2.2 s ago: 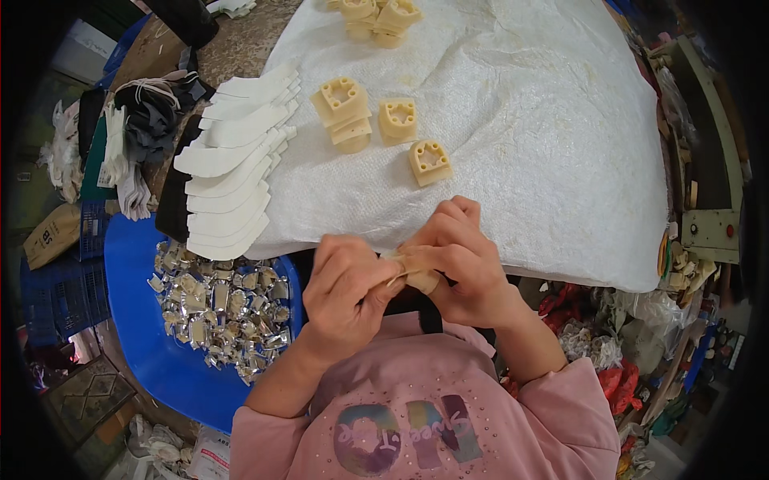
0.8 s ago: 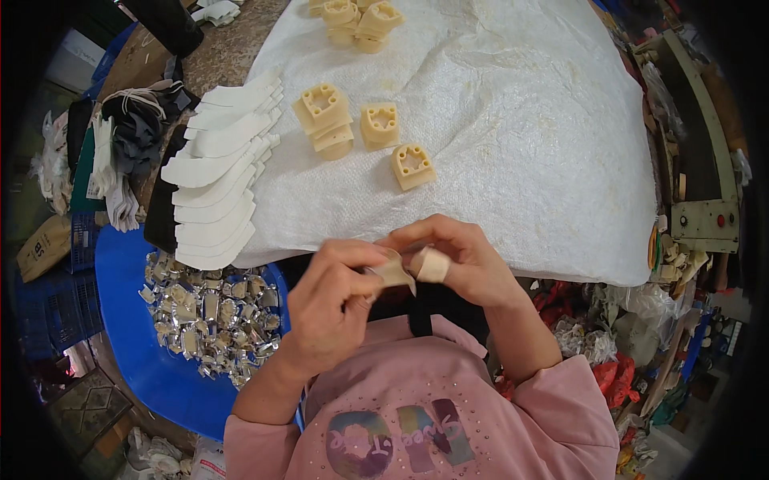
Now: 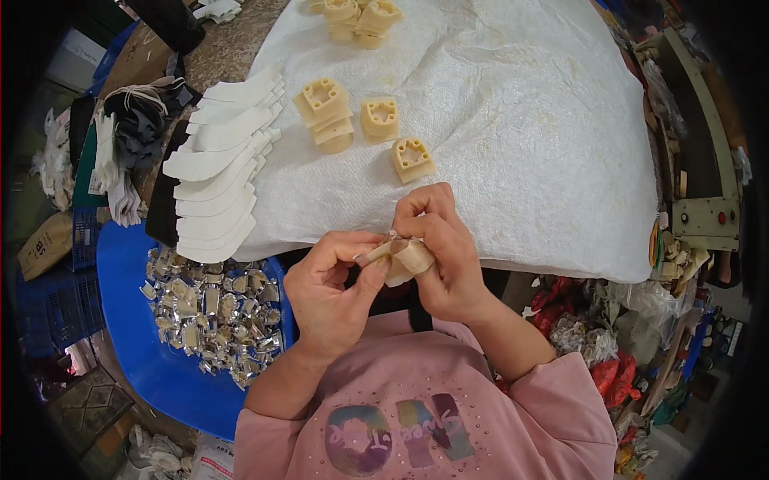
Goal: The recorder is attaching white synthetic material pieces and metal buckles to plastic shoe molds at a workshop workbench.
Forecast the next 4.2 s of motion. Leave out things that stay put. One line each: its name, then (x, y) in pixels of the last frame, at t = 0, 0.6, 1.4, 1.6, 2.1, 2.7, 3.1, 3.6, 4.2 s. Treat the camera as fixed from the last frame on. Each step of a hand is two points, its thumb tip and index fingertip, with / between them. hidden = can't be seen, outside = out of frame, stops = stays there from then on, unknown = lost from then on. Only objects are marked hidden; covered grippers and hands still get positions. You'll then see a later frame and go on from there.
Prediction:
beige plastic heel with silver covering: (392, 260) (390, 256) (393, 281) (394, 288) (371, 260) (368, 249) (371, 270) (376, 266) (362, 254)
left hand: (382, 261)/(375, 247) (384, 273)/(381, 274) (352, 268)/(367, 211) (382, 283)/(385, 224) (363, 257)/(355, 205) (394, 276)/(345, 203) (380, 277)/(374, 233) (401, 266)/(366, 246) (376, 243)/(343, 235)
right hand: (401, 249)/(398, 239) (413, 257)/(394, 220) (385, 254)/(364, 248) (379, 266)/(367, 258) (386, 265)/(361, 222) (387, 257)/(385, 234) (385, 246)/(382, 248) (391, 247)/(371, 242) (374, 241)/(357, 219)

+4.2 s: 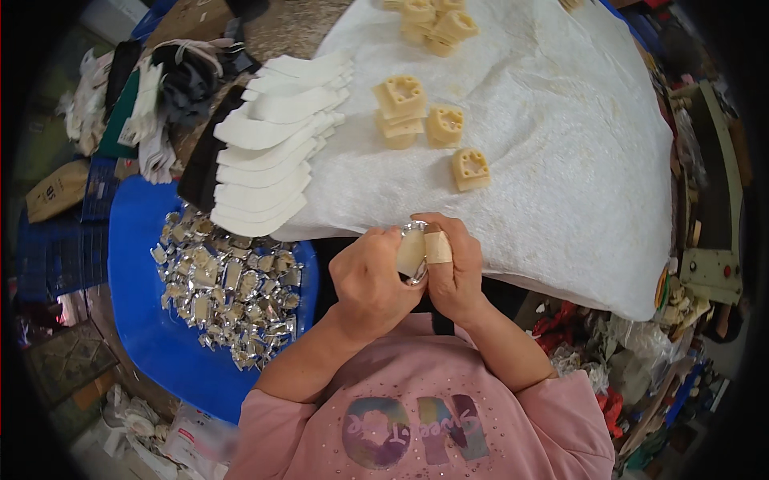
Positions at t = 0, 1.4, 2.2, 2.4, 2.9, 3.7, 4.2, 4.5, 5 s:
beige plastic heel block: (470, 167) (470, 167) (470, 167) (470, 167) (464, 167) (463, 245) (449, 250) (442, 240) (433, 234)
curved white and silver strip: (257, 133) (296, 93) (463, 154) (412, 202) (446, 219) (403, 218) (392, 235) (402, 234) (409, 235)
curved white and silver strip: hidden (263, 122) (236, 172) (258, 182) stops
left hand: (424, 244)/(398, 232) (308, 186)/(297, 151) (259, 201)/(262, 162) (345, 229)/(322, 181) (442, 204)/(459, 194) (393, 214)/(430, 203) (404, 236)/(435, 215) (407, 240)/(428, 214) (399, 244)/(406, 228)
right hand: (424, 242)/(410, 218) (327, 104)/(322, 87) (471, 183)/(484, 159) (432, 223)/(436, 203) (480, 191)/(465, 168) (453, 243)/(474, 220) (446, 245)/(464, 236) (442, 241)/(455, 232) (450, 254)/(446, 248)

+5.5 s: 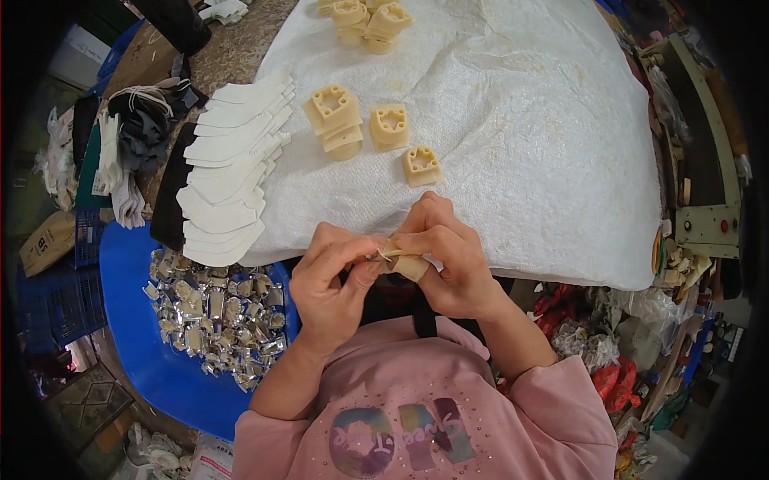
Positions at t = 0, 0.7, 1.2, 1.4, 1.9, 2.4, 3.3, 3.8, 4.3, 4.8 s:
beige plastic heel block: (388, 254) (349, 235) (403, 264) (408, 255) (398, 252) (403, 260) (394, 258) (406, 275) (390, 283) (411, 296)
curved white and silver strip: (379, 253) (369, 219) (417, 246) (415, 246) (406, 241) (411, 264) (385, 246) (405, 271) (400, 266) (409, 309)
left hand: (382, 258)/(377, 243) (349, 253)/(345, 251) (391, 279)/(391, 278) (395, 269)/(393, 269) (388, 269)/(387, 265) (380, 268)/(381, 270) (382, 267)/(363, 252) (395, 277)/(378, 269) (372, 274)/(375, 209) (382, 299)/(377, 204)
right hand: (403, 263)/(395, 254) (389, 279)/(381, 255) (452, 251)/(422, 239) (432, 257)/(403, 240) (429, 245)/(402, 241) (426, 240)/(408, 231) (391, 260)/(389, 252) (411, 287)/(405, 266) (390, 305)/(381, 255) (386, 258)/(366, 258)

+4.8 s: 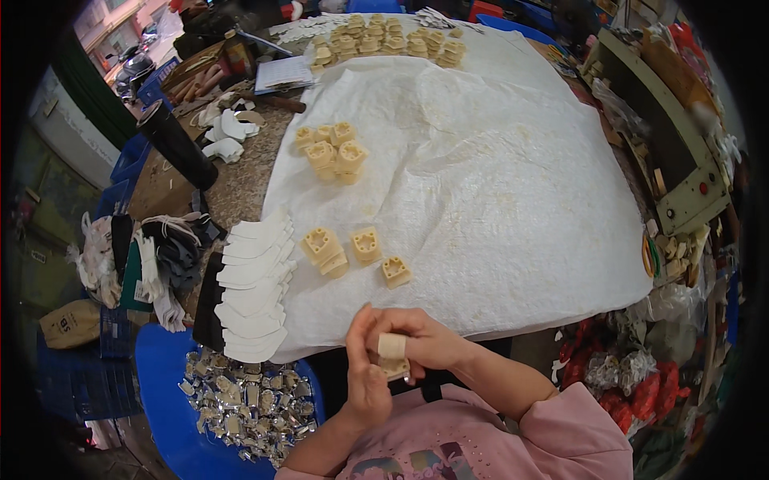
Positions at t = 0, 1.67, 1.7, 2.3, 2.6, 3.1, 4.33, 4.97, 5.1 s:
beige plastic heel block: (392, 365) (385, 356) (385, 354) (380, 350) (376, 344) (321, 345) hidden hidden hidden
beige plastic heel block: (395, 271) (395, 271) (395, 271) (395, 271) (395, 271) (395, 271) (395, 271) (434, 267) (423, 288)
curved white and silver strip: (398, 376) (380, 368) (381, 366) (390, 361) (387, 354) (333, 348) hidden hidden hidden
curved white and silver strip: (249, 325) (249, 325) (249, 325) (249, 325) (249, 325) (249, 325) (330, 343) (349, 322) (343, 316)
left hand: (369, 368)/(363, 306) (383, 364)/(375, 331) (383, 364)/(377, 331) (398, 349)/(367, 335) (396, 343)/(359, 328) (338, 348)/(302, 332) (326, 344)/(337, 321) (343, 326)/(354, 304) (343, 327)/(348, 300)
right hand: (376, 343)/(363, 345) (392, 332)/(388, 338) (392, 336)/(389, 340) (387, 325)/(376, 325) (394, 317)/(371, 320) (340, 337)/(331, 318) (388, 331)/(367, 328) (441, 278)/(422, 252) (437, 299)/(417, 276)

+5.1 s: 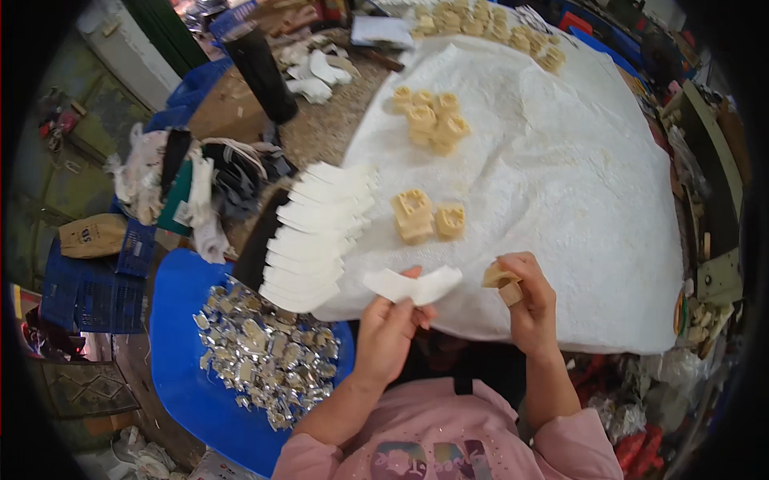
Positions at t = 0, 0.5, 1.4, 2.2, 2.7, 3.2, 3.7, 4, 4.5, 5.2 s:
beige plastic heel block: (499, 277) (462, 329) (451, 318) (457, 319) (452, 337) (445, 321) (448, 323) (451, 326) (427, 308) (457, 324)
curved white and silver strip: (413, 287) (429, 306) (428, 310) (450, 315) (446, 311) (441, 307) (443, 316) (445, 319) (451, 291) (467, 316)
left hand: (407, 298)/(416, 271) (413, 312)/(441, 293) (406, 312)/(417, 303) (443, 327)/(444, 309) (455, 330)/(441, 329) (432, 321)/(428, 309) (434, 318)/(434, 315) (442, 332)/(444, 326) (419, 320)/(419, 322) (448, 336)/(452, 332)
right hand: (505, 292)/(499, 264) (463, 325)/(474, 317) (460, 325)/(459, 313) (458, 328)/(457, 315) (448, 352)/(445, 345) (449, 326)/(452, 312) (451, 332)/(450, 324) (448, 339)/(450, 329) (457, 336)/(465, 321) (476, 327)/(457, 318)

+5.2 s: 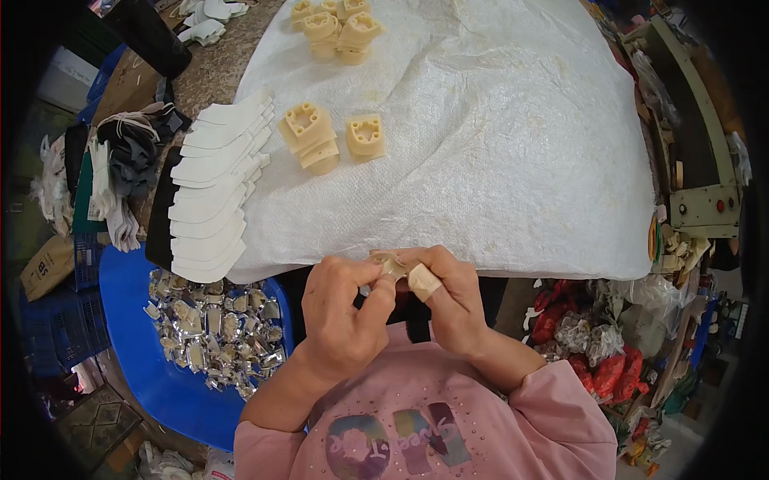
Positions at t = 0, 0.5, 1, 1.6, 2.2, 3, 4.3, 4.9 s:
beige plastic heel block: (389, 269) (394, 296) (383, 270) (397, 272) (381, 283) (387, 292) (387, 276) (391, 276)
curved white and silver strip: (398, 259) (399, 281) (385, 244) (396, 258) (390, 267) (378, 278) (378, 294) (403, 291)
left hand: (382, 284)/(384, 280) (385, 299)/(379, 310) (368, 265)/(359, 254) (390, 268)/(383, 265) (371, 278)/(381, 225) (359, 283)/(358, 234) (382, 281)/(378, 241) (409, 276)/(378, 257)
right hand: (415, 271)/(391, 261) (402, 293)/(385, 252) (402, 255)/(385, 233) (397, 265)/(401, 258) (383, 302)/(376, 250) (372, 284)/(352, 265) (403, 240)/(394, 253) (404, 252)/(382, 249)

